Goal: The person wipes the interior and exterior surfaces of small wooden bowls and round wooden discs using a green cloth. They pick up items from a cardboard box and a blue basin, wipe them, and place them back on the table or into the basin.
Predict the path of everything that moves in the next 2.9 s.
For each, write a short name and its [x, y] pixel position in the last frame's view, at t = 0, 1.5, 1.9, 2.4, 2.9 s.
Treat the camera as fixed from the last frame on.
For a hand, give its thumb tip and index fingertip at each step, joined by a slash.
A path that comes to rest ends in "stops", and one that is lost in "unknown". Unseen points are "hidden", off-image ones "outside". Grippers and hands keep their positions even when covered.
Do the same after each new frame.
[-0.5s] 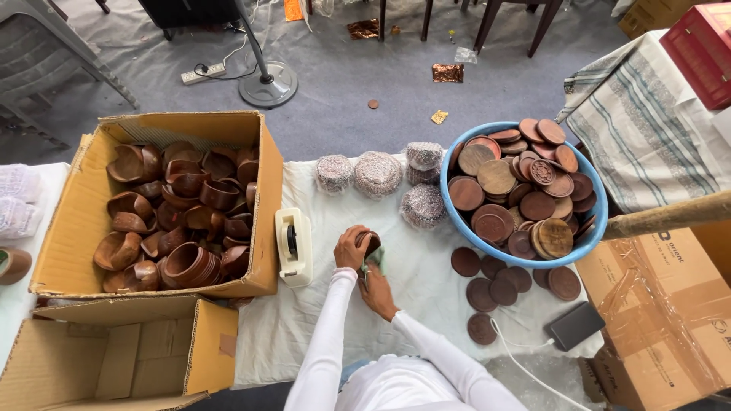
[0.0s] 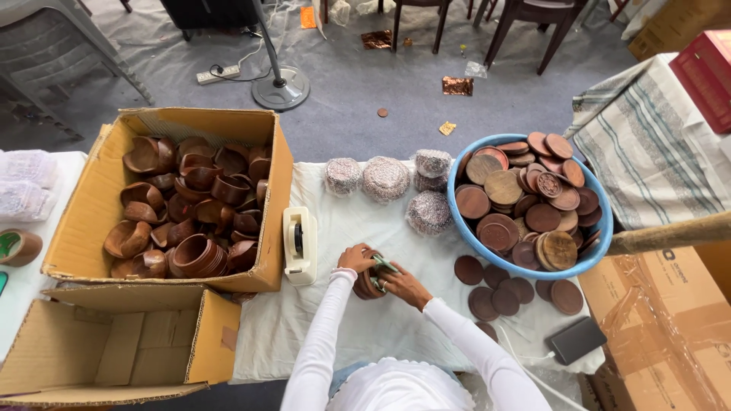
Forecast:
small wooden bowl: [370, 272] [385, 266] stops
left hand: [375, 263]/[366, 253] [358, 264]/[355, 257] [384, 296]/[366, 258] [372, 286]/[363, 256] [378, 295]/[372, 265]
right hand: [388, 286]/[381, 281] [366, 292]/[367, 279] [385, 296]/[386, 279] [357, 271]/[374, 260] [375, 281]/[383, 272]

